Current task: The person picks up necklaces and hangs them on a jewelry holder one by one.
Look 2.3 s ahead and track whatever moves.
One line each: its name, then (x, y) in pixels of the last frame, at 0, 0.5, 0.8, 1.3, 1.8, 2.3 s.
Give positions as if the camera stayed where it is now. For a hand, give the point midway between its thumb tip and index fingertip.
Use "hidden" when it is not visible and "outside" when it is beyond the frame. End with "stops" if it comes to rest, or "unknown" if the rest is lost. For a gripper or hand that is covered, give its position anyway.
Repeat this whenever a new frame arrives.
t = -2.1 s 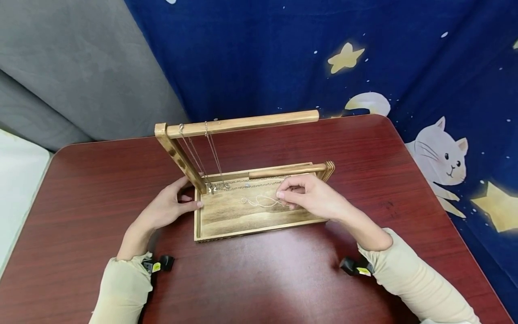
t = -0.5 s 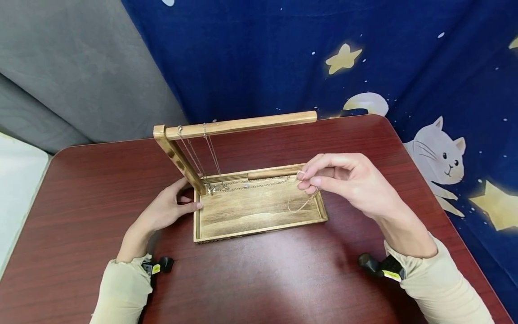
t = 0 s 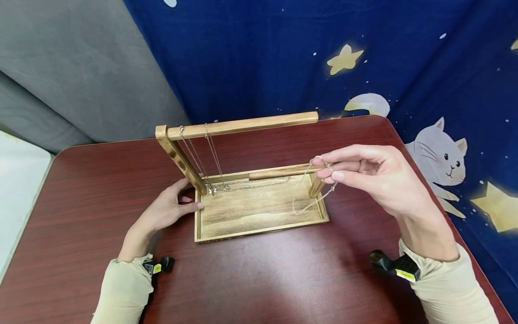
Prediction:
thin pale gold snake-chain necklace: (314, 190) (333, 173) (341, 163) (351, 157) (343, 146) (331, 141)
right hand: (323, 168) (346, 150) (355, 142) (369, 131) (356, 120) (339, 112)

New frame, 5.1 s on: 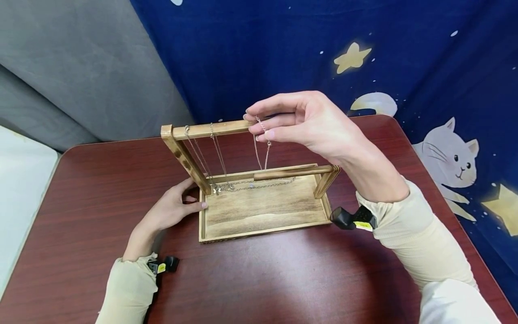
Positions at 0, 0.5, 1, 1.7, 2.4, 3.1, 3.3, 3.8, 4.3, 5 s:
thin pale gold snake-chain necklace: (262, 148) (252, 153) (244, 155) (242, 156) stops
right hand: (250, 123) (237, 132) (234, 139) (237, 146) (246, 147) (265, 153) (272, 154) (283, 161) (287, 178) (284, 192)

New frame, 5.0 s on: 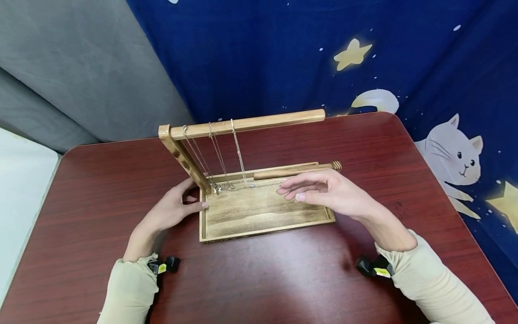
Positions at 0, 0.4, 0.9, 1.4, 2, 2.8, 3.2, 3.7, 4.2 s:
right hand: (284, 192) (280, 194) (275, 188) (274, 186) (278, 187) (276, 186) (276, 188) (274, 192) (271, 188)

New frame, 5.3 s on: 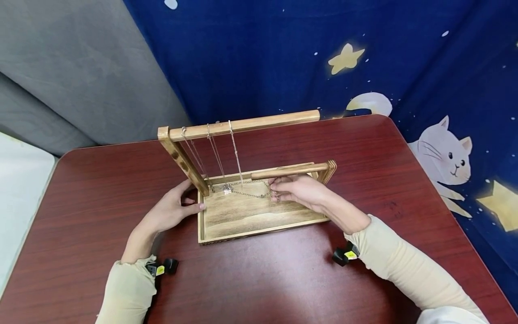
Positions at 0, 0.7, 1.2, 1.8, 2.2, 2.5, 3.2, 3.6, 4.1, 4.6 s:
silver link necklace with pale pendant: (252, 191) (256, 196) (256, 201) (269, 206) (278, 202) (290, 200) (310, 188) (331, 182) (346, 177) (357, 168)
right hand: (266, 187) (268, 196) (267, 202) (272, 195) (280, 184) (291, 178) (320, 164) (344, 155) (362, 152) (378, 135)

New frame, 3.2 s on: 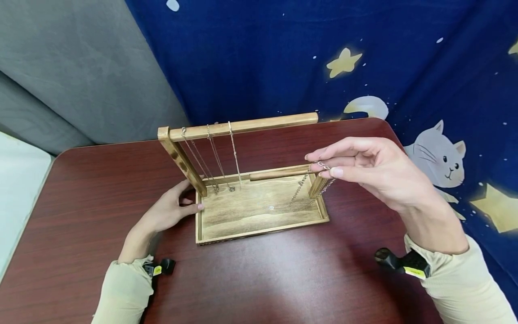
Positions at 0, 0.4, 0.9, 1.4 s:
silver link necklace with pale pendant: (308, 189) (329, 182) (344, 177) (354, 170)
right hand: (319, 165) (342, 157) (360, 153) (375, 137)

